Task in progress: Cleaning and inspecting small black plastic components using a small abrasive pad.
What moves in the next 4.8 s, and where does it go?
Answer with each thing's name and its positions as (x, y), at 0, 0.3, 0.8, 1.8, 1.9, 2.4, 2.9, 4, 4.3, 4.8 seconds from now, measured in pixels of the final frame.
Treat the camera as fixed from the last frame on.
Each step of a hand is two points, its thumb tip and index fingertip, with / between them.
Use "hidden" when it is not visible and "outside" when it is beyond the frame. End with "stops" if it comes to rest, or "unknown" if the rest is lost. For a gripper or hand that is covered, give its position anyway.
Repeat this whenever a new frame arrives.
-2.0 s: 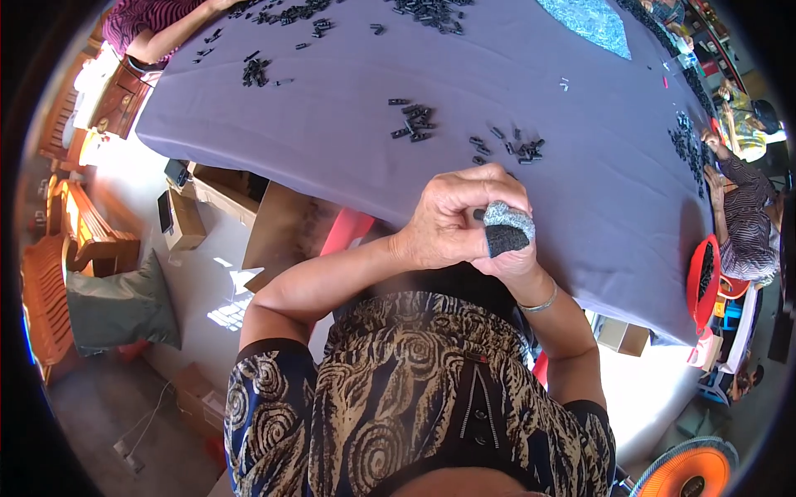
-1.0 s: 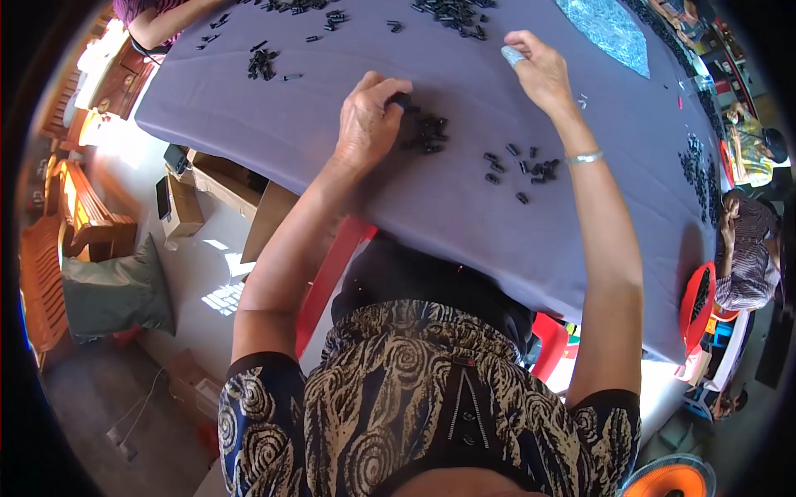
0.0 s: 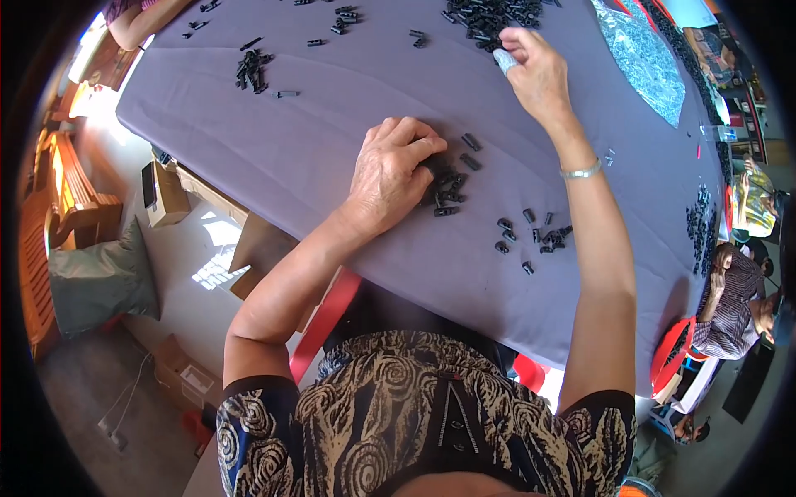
right hand: (498, 56)/(501, 41) (484, 48)/(487, 31) (493, 71)/(491, 56) (490, 82)/(483, 64) (504, 71)/(499, 56) (549, 56)/(535, 46) (526, 71)/(526, 62) (518, 37)/(513, 35) (486, 32)/(491, 30) (520, 19)/(520, 21)

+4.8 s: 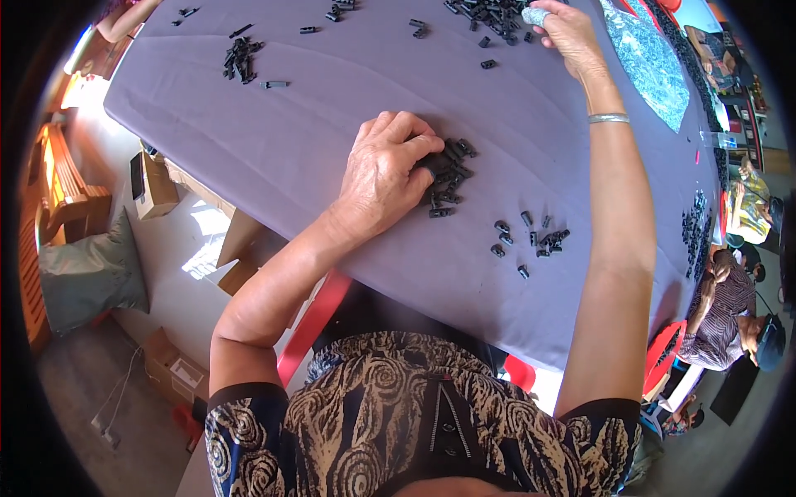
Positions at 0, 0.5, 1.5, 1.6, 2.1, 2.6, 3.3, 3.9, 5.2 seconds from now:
right hand: (529, 14)/(528, 16) (510, 26)/(518, 31) (499, 97)/(506, 96) (465, 157)/(478, 152) (517, 21)/(516, 16) (508, 23)/(511, 21) (547, 34)/(544, 34) (521, 3)/(512, 10) (486, 12)/(476, 4)

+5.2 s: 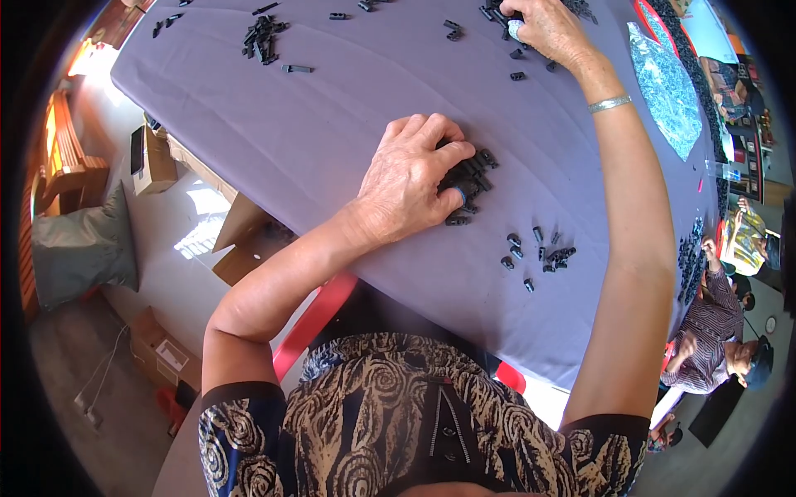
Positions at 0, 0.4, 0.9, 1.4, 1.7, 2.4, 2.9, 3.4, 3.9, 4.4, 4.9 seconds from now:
bunch of small black plastic components: (469, 178) (469, 178) (469, 178) (469, 178) (469, 178) (469, 178) (469, 178) (478, 198) (446, 134) (330, 154) (289, 189)
right hand: (519, 21)/(509, 11) (547, 14)/(552, 11) (489, 164)/(477, 162) (509, 13)/(507, 13) (486, 12)/(494, 11) (493, 163)/(492, 157) (585, 222)/(585, 213) (577, 213)/(584, 204) (586, 192)/(590, 182) (599, 197)/(602, 186) (591, 187)/(590, 180)

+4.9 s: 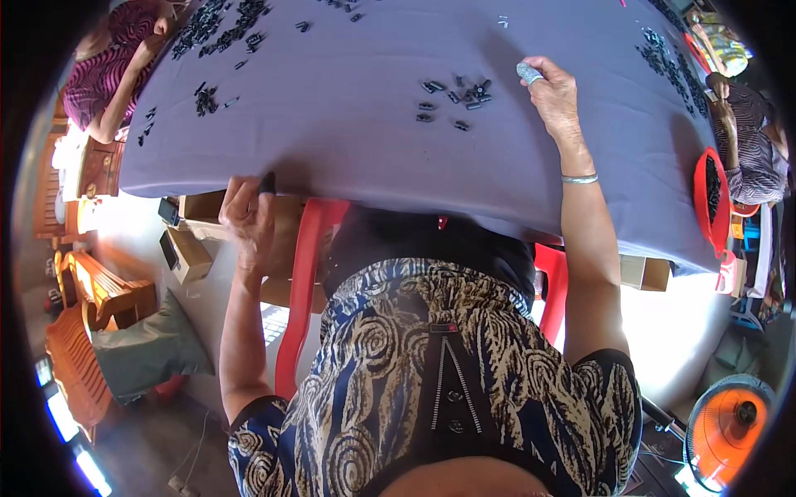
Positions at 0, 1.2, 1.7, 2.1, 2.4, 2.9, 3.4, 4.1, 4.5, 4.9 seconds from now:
left hand: (266, 187)/(267, 182) (424, 115)/(441, 97) (415, 87)/(433, 69) (418, 78)/(431, 62) (416, 89)/(432, 73) (418, 94)/(434, 78) (420, 93)/(437, 75) (416, 86)/(428, 69) (424, 83)/(432, 66) (425, 82)/(431, 67)
right hand: (526, 69)/(521, 64) (528, 72)/(523, 68) (530, 72)/(525, 67) (536, 74)/(532, 66) (529, 55)/(519, 49) (518, 34)/(507, 27) (522, 38)/(518, 32) (471, 34)/(474, 31) (470, 40)/(465, 39) (442, 61)/(433, 53)

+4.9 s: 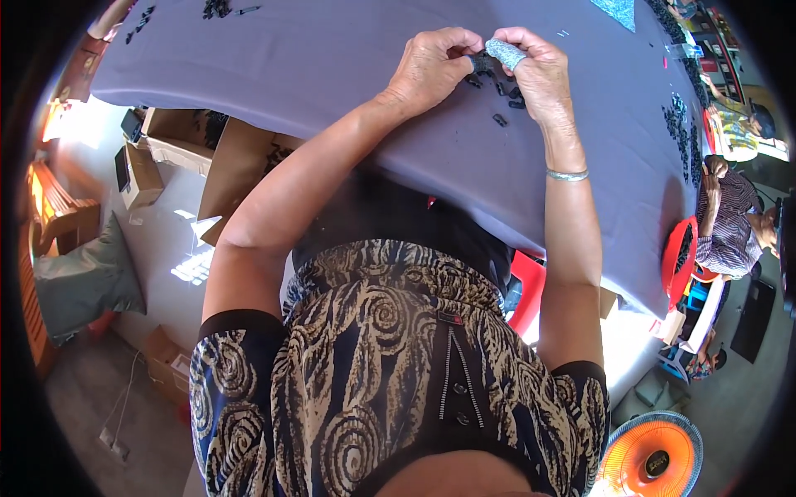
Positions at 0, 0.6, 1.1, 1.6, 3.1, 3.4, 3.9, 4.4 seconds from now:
small black plastic component: (481, 53) (480, 48) (481, 51) (489, 58) (488, 60) (501, 58) hidden hidden
left hand: (467, 60)/(479, 48) (463, 54)/(477, 43) (462, 57)/(477, 43) (468, 64)/(486, 50) (476, 64)/(485, 61) (478, 67)/(492, 57) (497, 90)/(509, 73) (492, 84)/(504, 68)
right hand: (495, 47)/(490, 36) (549, 41)/(539, 31) (520, 77)/(514, 66) (520, 53)/(514, 45) (498, 58)/(492, 45) (524, 48)/(495, 74) (511, 68)/(510, 101) (501, 64)/(498, 89)

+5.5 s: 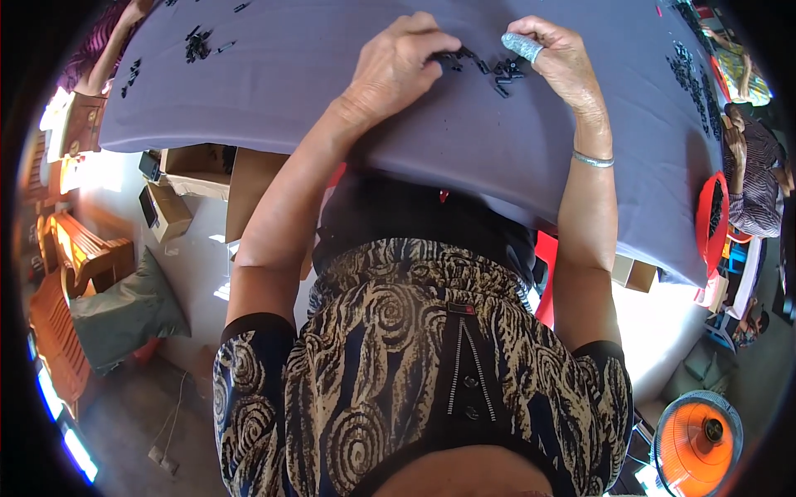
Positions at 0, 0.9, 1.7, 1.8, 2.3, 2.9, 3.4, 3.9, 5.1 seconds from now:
small black plastic component: hidden (390, 27) (368, 26) (358, 27) (349, 43) stops
small black plastic component: hidden hidden hidden hidden hidden (477, 55) (459, 42) (457, 39) (461, 45)
left hand: (425, 57)/(451, 42) (376, 25)/(397, 11) (370, 34)/(374, 23) (366, 35)/(365, 27) (416, 48)/(433, 33) (440, 61)/(467, 47) (454, 51)/(459, 33) (452, 50)/(457, 33) (438, 57)/(458, 39)
right hand: (514, 42)/(506, 34) (525, 31)/(516, 22) (512, 36)/(502, 28) (508, 37)/(501, 31) (512, 38)/(501, 31) (494, 46)/(481, 41) (485, 60)/(461, 46) (473, 45)/(456, 41) (475, 42)/(467, 47)

